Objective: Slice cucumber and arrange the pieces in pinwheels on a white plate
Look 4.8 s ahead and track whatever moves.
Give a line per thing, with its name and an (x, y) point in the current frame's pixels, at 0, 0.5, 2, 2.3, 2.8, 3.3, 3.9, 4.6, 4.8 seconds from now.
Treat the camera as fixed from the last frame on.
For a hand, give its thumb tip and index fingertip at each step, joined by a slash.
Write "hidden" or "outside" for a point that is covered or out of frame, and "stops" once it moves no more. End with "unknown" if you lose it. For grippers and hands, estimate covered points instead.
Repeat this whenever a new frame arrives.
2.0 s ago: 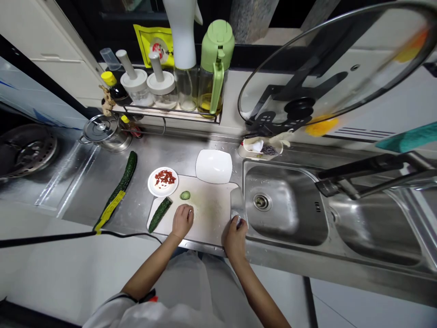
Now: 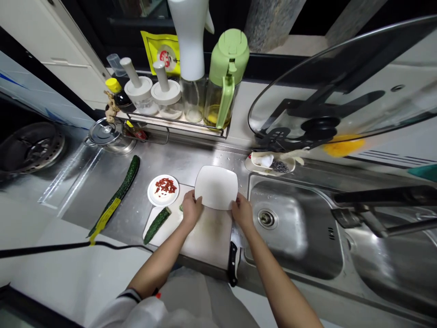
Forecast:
white square plate: (216, 188) (213, 214) stops
thin cucumber slice: hidden hidden (186, 206) (191, 209) (208, 225) (209, 226) (214, 215) (216, 201) (215, 200)
left hand: (199, 198)/(198, 195) (195, 224)/(193, 225) (181, 209)/(183, 208) (187, 212)/(187, 211) (205, 222)/(205, 222) (211, 219)/(207, 229) (214, 213)/(211, 215) (214, 198)/(213, 196) (214, 198)/(213, 194)
right hand: (236, 203)/(231, 197) (229, 228)/(233, 225) (226, 231)/(232, 229) (226, 227)/(233, 220) (211, 224)/(209, 225) (212, 229)/(210, 229) (217, 220)/(214, 222) (220, 203)/(218, 203) (220, 203)/(220, 202)

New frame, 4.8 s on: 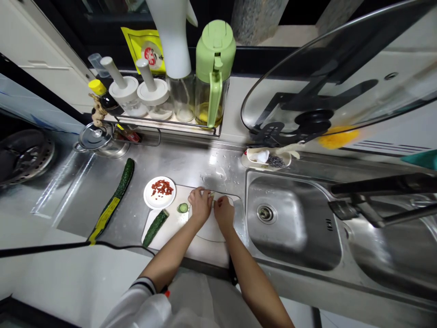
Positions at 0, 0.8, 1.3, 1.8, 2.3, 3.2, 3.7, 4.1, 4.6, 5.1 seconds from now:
thin cucumber slice: hidden hidden hidden hidden (184, 208) (207, 221) (211, 221) (212, 214) (212, 204) (212, 201)
left hand: (211, 197)/(210, 193) (211, 196)/(212, 194) (194, 202)/(196, 195) (181, 211)/(183, 205) (180, 211)/(183, 209) (205, 217)/(204, 219) (209, 217)/(209, 217) (210, 213)/(208, 210) (207, 205)/(207, 204) (206, 202)/(207, 197)
right hand: (218, 202)/(217, 201) (217, 208)/(214, 203) (220, 213)/(216, 209) (219, 226)/(215, 222) (219, 229)/(214, 225) (210, 220)/(208, 222) (213, 222)/(211, 224) (217, 217)/(215, 219) (219, 204)/(217, 204) (217, 197)/(217, 198)

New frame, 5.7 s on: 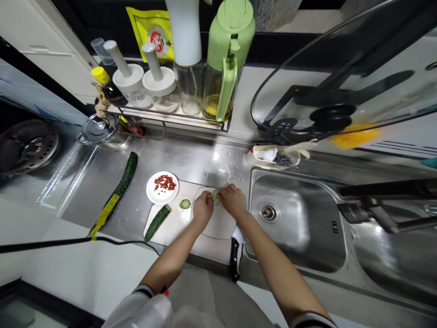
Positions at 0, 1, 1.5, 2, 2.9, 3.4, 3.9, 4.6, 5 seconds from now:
thin cucumber slice: hidden hidden hidden (186, 204) (206, 217) (212, 224) (221, 226) (226, 218) (226, 215)
left hand: (210, 199)/(211, 195) (210, 200)/(213, 198) (193, 202)/(195, 196) (182, 207)/(185, 201) (203, 218)/(204, 216) (212, 216)/(210, 225) unknown
right hand: (220, 194)/(220, 195) (220, 196)/(220, 197) (225, 206)/(221, 204) (220, 222)/(218, 220) (211, 220)/(209, 213) (216, 225)/(215, 226) (225, 228)/(223, 228) (232, 217)/(231, 220) (231, 213)/(231, 214)

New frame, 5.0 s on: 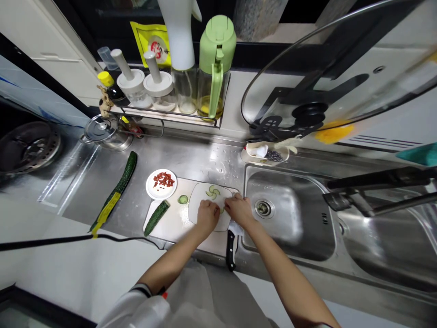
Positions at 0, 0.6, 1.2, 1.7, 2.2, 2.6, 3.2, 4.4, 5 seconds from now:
thin cucumber slice: hidden hidden hidden hidden hidden hidden (184, 200) (217, 221) (224, 214)
left hand: (217, 210)/(219, 209) (220, 212)/(225, 211) (220, 212)/(225, 211) (220, 212)/(224, 209) (187, 201)/(191, 194) (181, 202)/(184, 198) (181, 203)/(184, 201) (219, 218)/(217, 218) (220, 209)/(220, 209)
right hand: (227, 206)/(227, 207) (229, 206)/(228, 207) (230, 220)/(228, 211) (230, 219)/(229, 210) (230, 220)/(228, 213) (227, 222)/(225, 216) (223, 222)/(220, 218) (221, 223)/(219, 223) (228, 218)/(226, 217)

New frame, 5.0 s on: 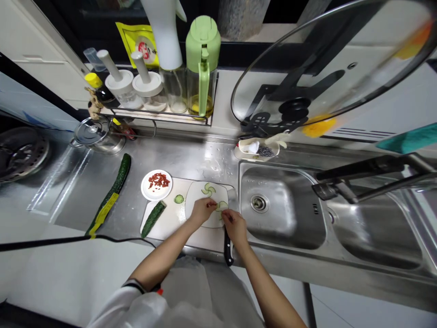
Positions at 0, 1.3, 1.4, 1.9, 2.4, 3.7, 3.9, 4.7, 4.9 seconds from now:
left hand: (216, 206)/(217, 206) (217, 200)/(218, 198) (217, 200)/(217, 200) (213, 198)/(214, 199) (176, 202)/(177, 196) (178, 200)/(181, 195) (178, 201)/(181, 198) (178, 204)/(181, 202) (184, 207)/(187, 206)
right hand: (224, 214)/(222, 214) (223, 209)/(222, 209) (223, 209)/(222, 209) (227, 212)/(225, 210) (220, 221)/(217, 220) (213, 224)/(211, 225) (214, 225)/(211, 225) (213, 224)/(210, 224) (209, 220)/(206, 217)

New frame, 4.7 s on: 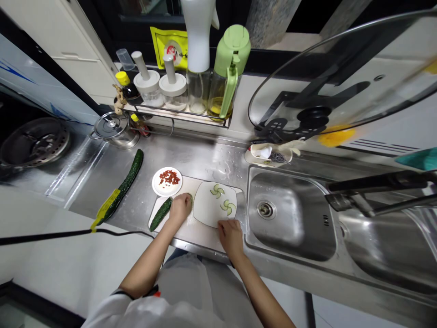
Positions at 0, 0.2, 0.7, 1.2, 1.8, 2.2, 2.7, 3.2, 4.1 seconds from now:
thin cucumber slice: (191, 200) (196, 202) (209, 216) (213, 215) (214, 214) (212, 216) stops
left hand: (188, 201)/(191, 200) (194, 206)/(197, 205) (211, 214)/(211, 211) (214, 212)/(214, 216) (212, 210)/(213, 209) (211, 210)/(212, 211) (211, 210)/(211, 210) (211, 210)/(211, 211) (186, 201)/(187, 197)
right hand: (221, 224)/(218, 224) (217, 221)/(214, 217) (213, 215)/(210, 215) (216, 218)/(214, 217) (218, 220)/(215, 219) (217, 220)/(214, 220) (216, 220)/(214, 220) (216, 221)/(214, 220) (219, 225)/(217, 225)

